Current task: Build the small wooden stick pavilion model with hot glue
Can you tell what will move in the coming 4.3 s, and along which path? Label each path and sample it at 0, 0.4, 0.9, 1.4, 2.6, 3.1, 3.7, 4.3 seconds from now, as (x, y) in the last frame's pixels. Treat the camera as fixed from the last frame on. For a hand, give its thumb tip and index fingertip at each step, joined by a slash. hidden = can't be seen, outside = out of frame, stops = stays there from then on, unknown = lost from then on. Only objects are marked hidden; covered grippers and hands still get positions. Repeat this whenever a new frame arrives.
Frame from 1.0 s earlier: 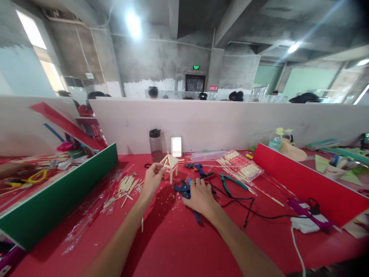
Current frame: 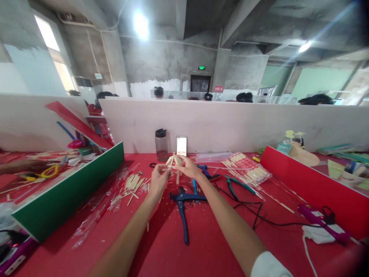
long wooden stick: (167, 174) (170, 180) (171, 180) (173, 181) stops
left hand: (172, 167)/(167, 167) (174, 168)/(167, 167) (175, 169)/(167, 166) (176, 169)/(167, 168) (176, 170)/(168, 166) (177, 170)/(170, 161) stops

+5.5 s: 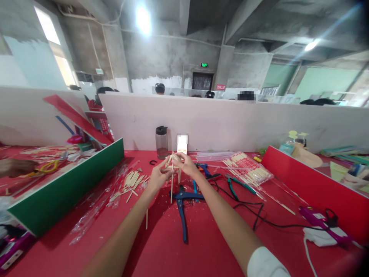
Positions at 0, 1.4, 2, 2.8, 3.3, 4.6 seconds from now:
light blue pen: (195, 187) (193, 184) (195, 160) (195, 157) (180, 158) (179, 158)
right hand: (173, 161)/(173, 156) (189, 189)/(194, 184) (190, 154)/(191, 158) (196, 149)/(193, 154) (180, 157)/(179, 157) (178, 158)/(177, 158)

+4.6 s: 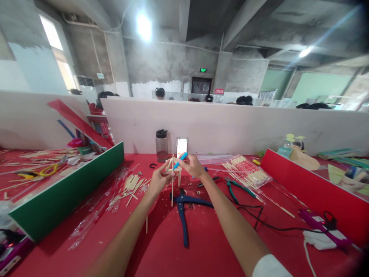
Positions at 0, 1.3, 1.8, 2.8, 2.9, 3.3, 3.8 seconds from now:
long wooden stick: (172, 181) (172, 180) (180, 183) (176, 180) (176, 180) (178, 181) (178, 187)
light blue pen: (180, 161) (193, 172) (198, 162) (200, 172) (199, 172) (196, 173) (189, 181)
left hand: (178, 174)/(169, 161) (177, 173)/(167, 159) (183, 176)/(181, 173) (180, 171)/(175, 169) (180, 171)/(175, 169) (182, 172)/(176, 170) (185, 180)/(182, 177)
right hand: (179, 161)/(178, 162) (194, 178)/(191, 176) (191, 170)/(194, 168) (204, 167)/(196, 169) (203, 168)/(195, 170) (199, 170)/(196, 173) (185, 179)/(184, 184)

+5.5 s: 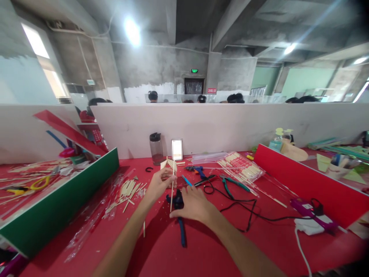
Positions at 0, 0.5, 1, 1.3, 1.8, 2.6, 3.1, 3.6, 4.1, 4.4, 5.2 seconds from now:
dark blue cutting pliers: (178, 204) (188, 192) (188, 182) (187, 181) (187, 181) (187, 179) (186, 178) (187, 178) (188, 180) (183, 185) (171, 184)
long wooden stick: (172, 187) (169, 183) (168, 186) (169, 185) (169, 184) (169, 180) (169, 179) (170, 184) (163, 182) (166, 182) (159, 172)
left hand: (176, 176)/(173, 174) (173, 172)/(171, 171) (175, 176)/(176, 169) (174, 178)/(177, 168) (173, 177)/(176, 169) (173, 177)/(174, 167) (171, 177)/(172, 167) (174, 178)/(175, 168) (171, 169)/(172, 172) (178, 173)/(174, 181) (169, 169)/(165, 178)
right hand: (170, 214)/(182, 194) (185, 198)/(186, 193) (188, 187)/(183, 182) (187, 189)/(182, 184) (188, 189)/(182, 181) (188, 190)/(183, 177) (188, 188)/(182, 175) (189, 187)/(184, 172) (193, 176)/(182, 181) (188, 180)/(178, 184) (167, 202)/(179, 174)

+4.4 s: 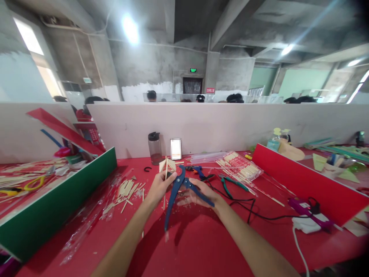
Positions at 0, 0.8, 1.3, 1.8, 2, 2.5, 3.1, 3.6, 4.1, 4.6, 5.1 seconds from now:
dark blue cutting pliers: (182, 185) (170, 185) (190, 171) (189, 169) (186, 172) (184, 174) stops
long wooden stick: (165, 182) (158, 172) (160, 173) (164, 167) (168, 168) stops
left hand: (177, 173)/(173, 181) (168, 169)/(164, 178) (164, 165)/(167, 160) (167, 167)/(168, 163) (169, 168)/(169, 168) (171, 171)/(173, 171) stops
right hand: (188, 180)/(177, 184) (166, 203)/(178, 174) (194, 173)/(184, 174) (193, 171)/(184, 174) (187, 182)/(185, 169) (187, 185)/(184, 170) (188, 184)/(184, 170) (188, 184)/(184, 172) stops

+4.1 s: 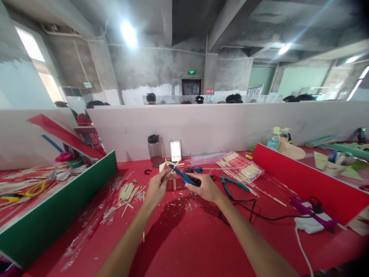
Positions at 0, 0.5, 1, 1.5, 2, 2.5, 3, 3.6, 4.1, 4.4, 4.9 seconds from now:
dark blue cutting pliers: (184, 175) (183, 176) (183, 176) (183, 176) (185, 180) (182, 183) (179, 185) (176, 186) (179, 186) (182, 194) (181, 208)
long wooden stick: (171, 172) (170, 172) (170, 171) (170, 172) (164, 194) (163, 200) (160, 206) (158, 211) (153, 213) (154, 212) (155, 209)
left hand: (170, 175)/(173, 171) (169, 175)/(173, 171) (170, 175)/(173, 172) (170, 175)/(173, 172) (171, 180)/(173, 169) (169, 184)/(175, 177) (168, 188)/(177, 178) (170, 190)/(176, 181) (170, 190)/(175, 181) (167, 194)/(171, 187) (171, 186)/(175, 186)
right hand: (187, 185)/(183, 176) (186, 185)/(183, 176) (186, 185)/(182, 176) (186, 185)/(182, 176) (189, 189)/(185, 179) (186, 191)/(182, 180) (183, 189)/(188, 186) (182, 188)/(189, 191) (185, 189)/(193, 191) (187, 198)/(195, 195) (178, 215)/(186, 198)

